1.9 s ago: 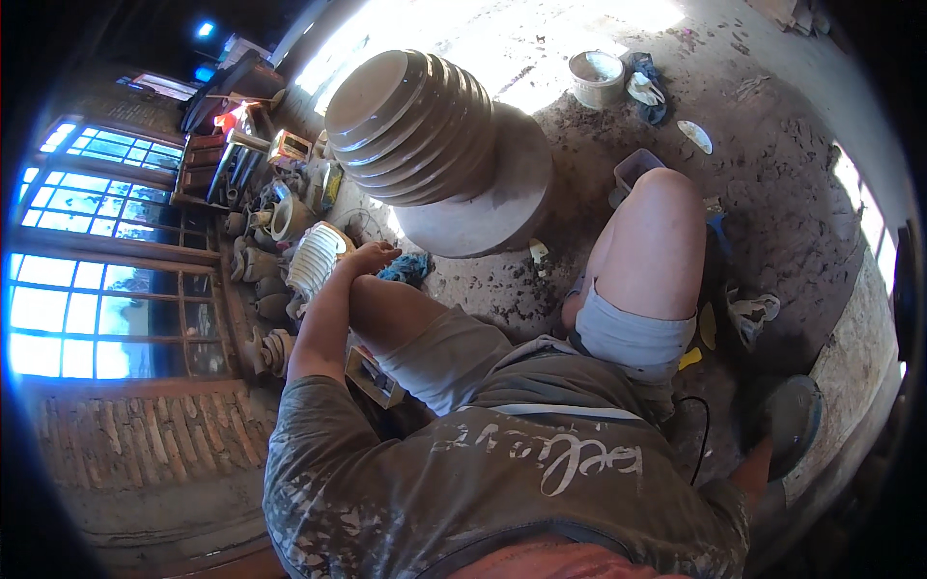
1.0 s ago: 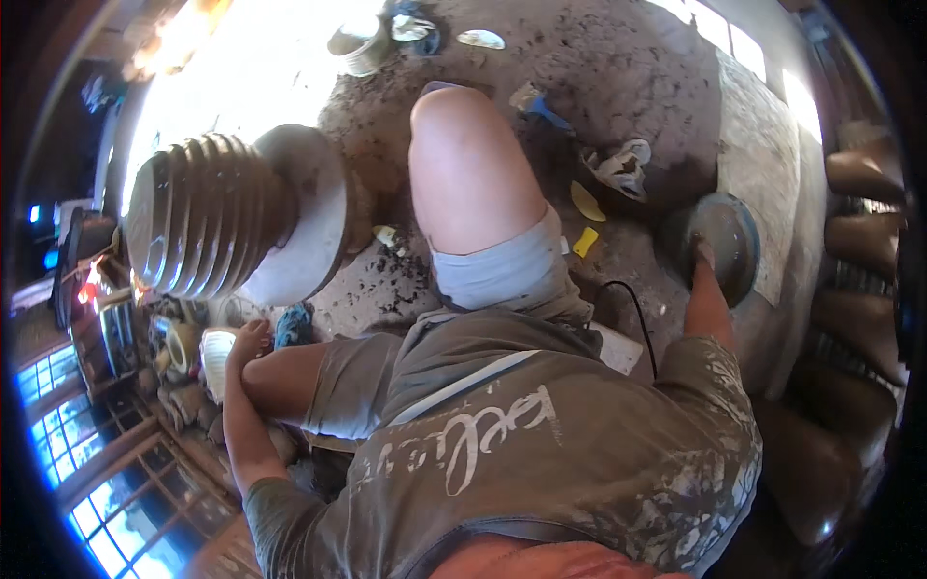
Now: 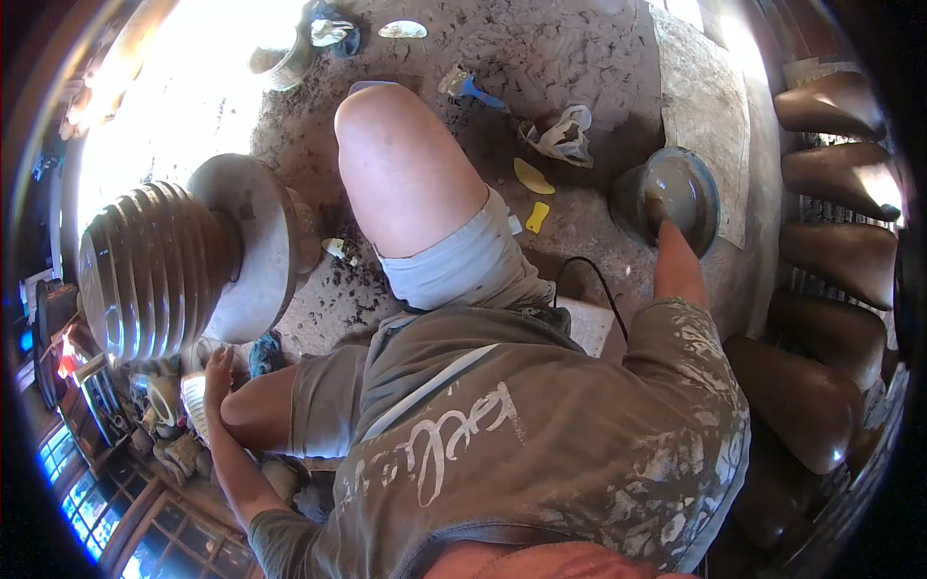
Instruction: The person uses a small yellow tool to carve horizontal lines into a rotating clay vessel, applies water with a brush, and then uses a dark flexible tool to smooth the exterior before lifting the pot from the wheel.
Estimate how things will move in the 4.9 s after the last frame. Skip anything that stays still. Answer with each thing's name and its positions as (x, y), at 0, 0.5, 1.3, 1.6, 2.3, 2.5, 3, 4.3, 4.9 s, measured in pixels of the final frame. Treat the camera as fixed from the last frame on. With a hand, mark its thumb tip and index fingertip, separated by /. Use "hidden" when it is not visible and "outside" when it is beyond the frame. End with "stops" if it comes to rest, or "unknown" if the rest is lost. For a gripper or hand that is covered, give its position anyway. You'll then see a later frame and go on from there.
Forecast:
left hand: (236, 365)/(232, 350) (234, 357)/(231, 345) (237, 360)/(236, 335) (239, 354)/(243, 328) (236, 366)/(235, 359) (231, 401)/(256, 402) (236, 417)/(248, 414) (270, 313)/(272, 304) (278, 318)/(265, 318)
right hand: (646, 192)/(651, 200) (654, 187)/(662, 191) (720, 145)/(714, 143) (685, 206)/(687, 203) (567, 64)/(564, 66) (543, 13)/(528, 5) (503, 55)/(499, 52) (288, 290)/(260, 276) (268, 284)/(276, 284)

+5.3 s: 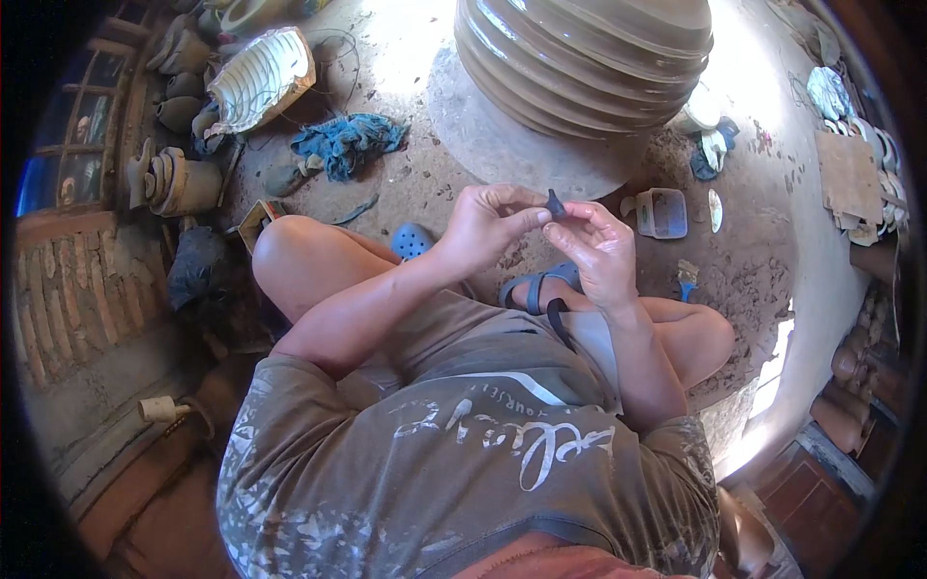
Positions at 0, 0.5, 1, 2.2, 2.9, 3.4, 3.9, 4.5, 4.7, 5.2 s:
dark flexible smoothing strip: (555, 206) (555, 206) (555, 217) (550, 202) (568, 210) (566, 206) (564, 234) (559, 223) (569, 207) (572, 201)
left hand: (548, 215)/(547, 205) (547, 210)/(546, 215) (533, 186)/(536, 195) (542, 209)/(550, 211) (525, 182)/(530, 197) (550, 191)/(570, 220) (548, 205)/(566, 222) (559, 230)/(570, 211) (555, 224)/(549, 195) (552, 201)/(551, 183)
right hand: (553, 225)/(558, 207) (556, 225)/(558, 217) (584, 213)/(577, 207) (558, 225)/(560, 216) (618, 203)/(613, 201) (567, 255)/(562, 240) (599, 219)/(584, 217) (587, 223)/(578, 220) (588, 221)/(584, 215) (593, 208)/(594, 192)

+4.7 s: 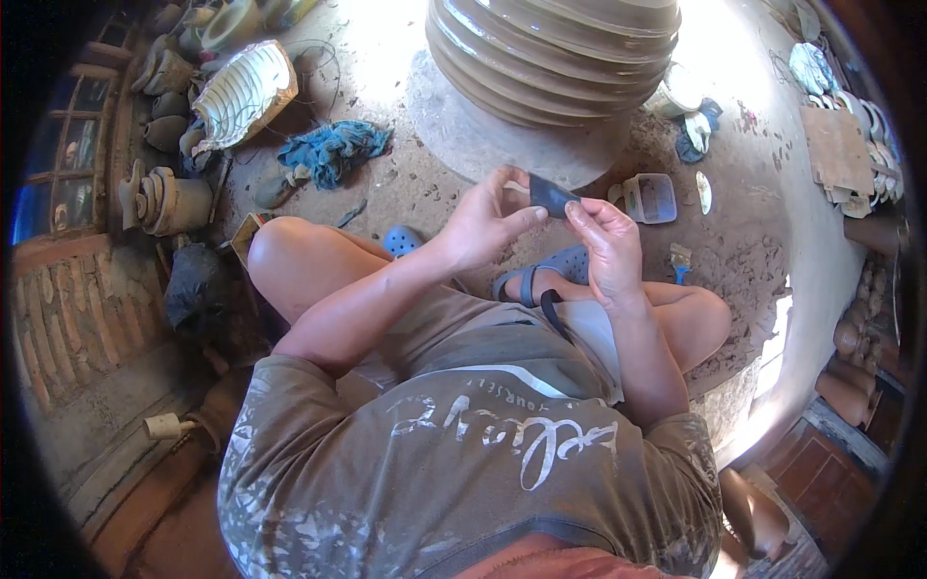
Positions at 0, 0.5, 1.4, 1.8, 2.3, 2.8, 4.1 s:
dark flexible smoothing strip: (552, 197) (554, 190) (547, 184) (559, 215) (549, 191) (564, 210) (561, 191)
left hand: (539, 214)/(532, 187) (534, 192)/(533, 174) (528, 186)/(529, 182) (546, 195)/(553, 181) (538, 190)/(548, 182) (524, 204)/(539, 205) (548, 183)/(549, 184)
right hand: (572, 209)/(568, 204) (576, 195)/(576, 180) (571, 184)/(576, 177) (568, 187)/(568, 174) (568, 193)/(565, 192) (589, 218)/(593, 206) (552, 198)/(546, 193)

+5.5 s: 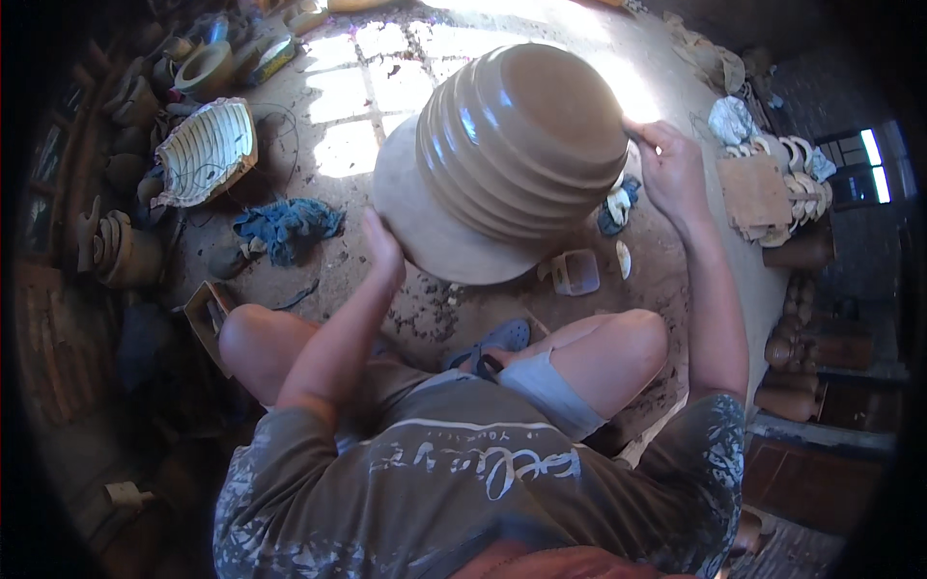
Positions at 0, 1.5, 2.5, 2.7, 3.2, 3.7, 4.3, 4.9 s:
dark flexible smoothing strip: (627, 130) (616, 118) (615, 138) (617, 145) (620, 148) (610, 143) (619, 149) (613, 152)
ribbed clay vessel: (521, 142) (515, 132) (505, 135) (506, 138) (510, 137) (496, 135) (509, 139) (501, 141)
round gray pottery wheel: (463, 236) (457, 235) (451, 239) (451, 241) (449, 238) (443, 242) (445, 240) (449, 248)
left hand: (418, 244)/(421, 247) (426, 252)/(428, 260) (451, 280)/(452, 292) (360, 201)/(388, 207) (371, 215)/(385, 213) (385, 231)/(386, 241) (430, 267)/(440, 281) (381, 219)/(403, 226)
right hand: (643, 136)/(625, 118) (635, 126)/(617, 110) (623, 154)/(619, 137) (626, 162)/(621, 143) (625, 166)/(621, 148) (616, 156)/(613, 139) (626, 162)/(623, 147) (618, 169)/(617, 153)

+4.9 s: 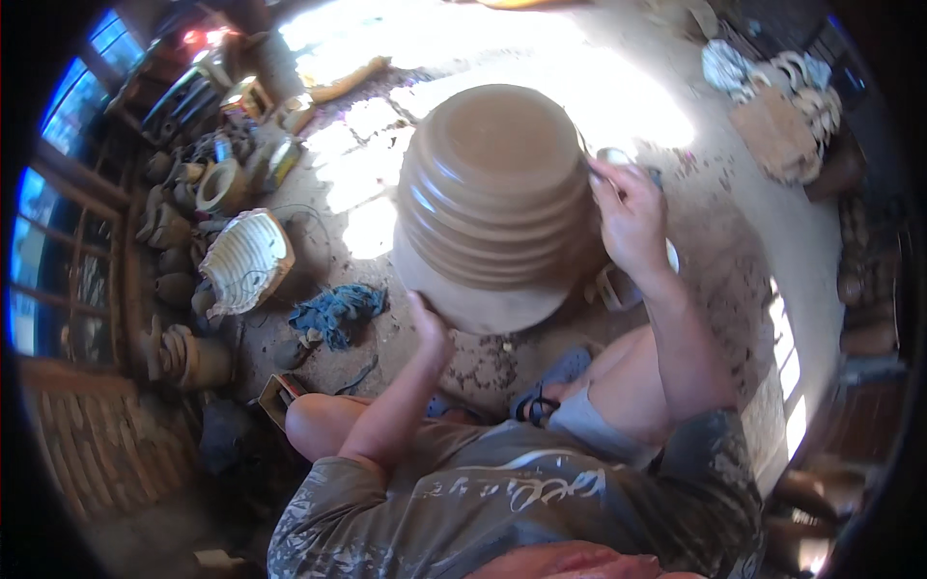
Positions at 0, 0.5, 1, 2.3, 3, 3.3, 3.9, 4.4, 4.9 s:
ribbed clay vessel: (495, 185) (512, 176) (493, 180) (485, 184) (488, 178) (484, 182) (487, 181) (478, 180) (491, 181)
round gray pottery wheel: (485, 300) (488, 280) (481, 290) (477, 300) stops
left hand: (411, 291)/(438, 290) (406, 284)/(422, 286) (408, 287)/(427, 287) (401, 290)/(417, 284) (485, 331)/(501, 340) (420, 303)/(435, 300) (487, 335)/(500, 341) (475, 331)/(491, 342) (453, 319)/(471, 330)

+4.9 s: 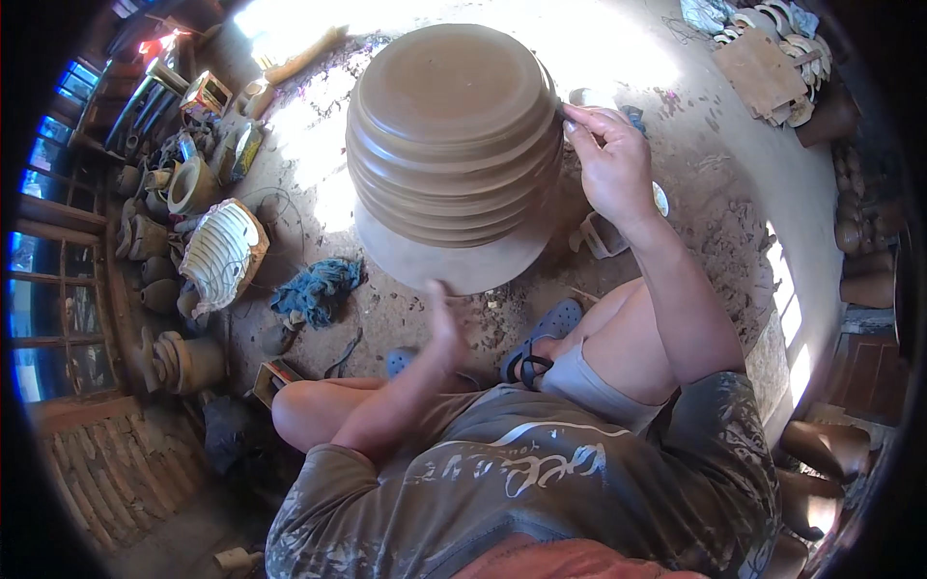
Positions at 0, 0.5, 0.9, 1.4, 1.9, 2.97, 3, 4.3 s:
dark flexible smoothing strip: (562, 113) (548, 110) (557, 119) (555, 124) (560, 132) (549, 146) stops
ribbed clay vessel: (455, 133) (445, 131) (449, 137) (443, 128) (447, 133) (435, 137) (433, 136) (441, 134)
left hand: (429, 282)/(452, 291) (383, 259)/(404, 255) (440, 283)/(459, 289) (377, 257)/(401, 252) (365, 253)/(394, 244) (419, 274)/(434, 273) (446, 284)/(455, 288) (388, 265)/(402, 260)
right hand: (574, 124)/(565, 107) (560, 119)/(553, 105) (571, 128)/(563, 112) (562, 136)/(555, 116) (567, 147)/(561, 128) (551, 164)/(547, 139) (552, 165)/(547, 140) (557, 166)/(553, 144)

